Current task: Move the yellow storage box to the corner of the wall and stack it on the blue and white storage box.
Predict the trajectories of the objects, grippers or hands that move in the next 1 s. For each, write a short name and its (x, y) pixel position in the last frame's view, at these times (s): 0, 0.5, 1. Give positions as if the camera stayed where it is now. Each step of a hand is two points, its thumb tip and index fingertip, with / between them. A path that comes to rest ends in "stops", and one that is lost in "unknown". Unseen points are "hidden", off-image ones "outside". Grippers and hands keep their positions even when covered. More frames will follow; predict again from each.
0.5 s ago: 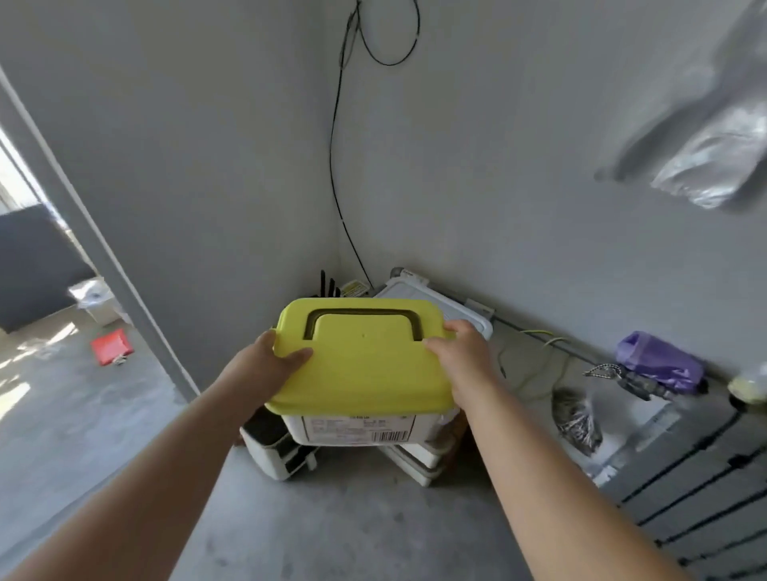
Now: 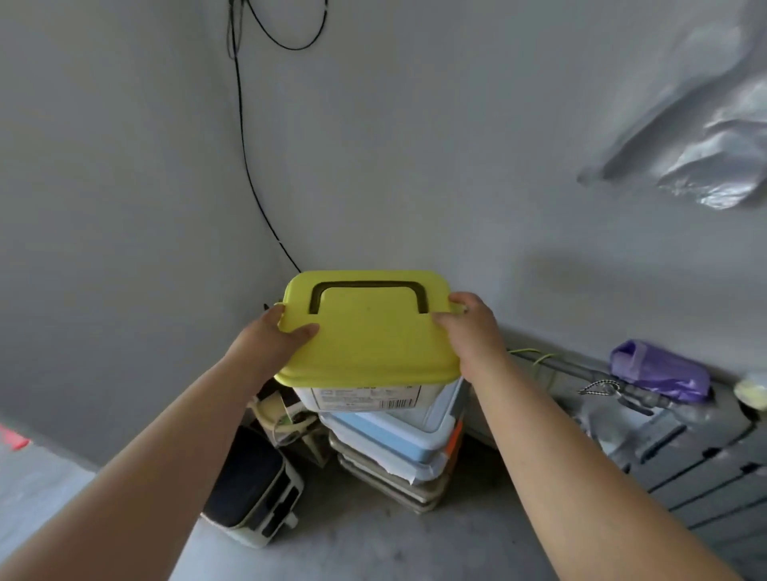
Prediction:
yellow-lidded storage box: (369, 334) (381, 322) (383, 330)
left hand: (315, 320)/(281, 302) (344, 302)/(329, 282) (347, 314)/(341, 294)
right hand: (435, 313)/(446, 294) (440, 330)/(455, 312) (444, 347)/(457, 331)

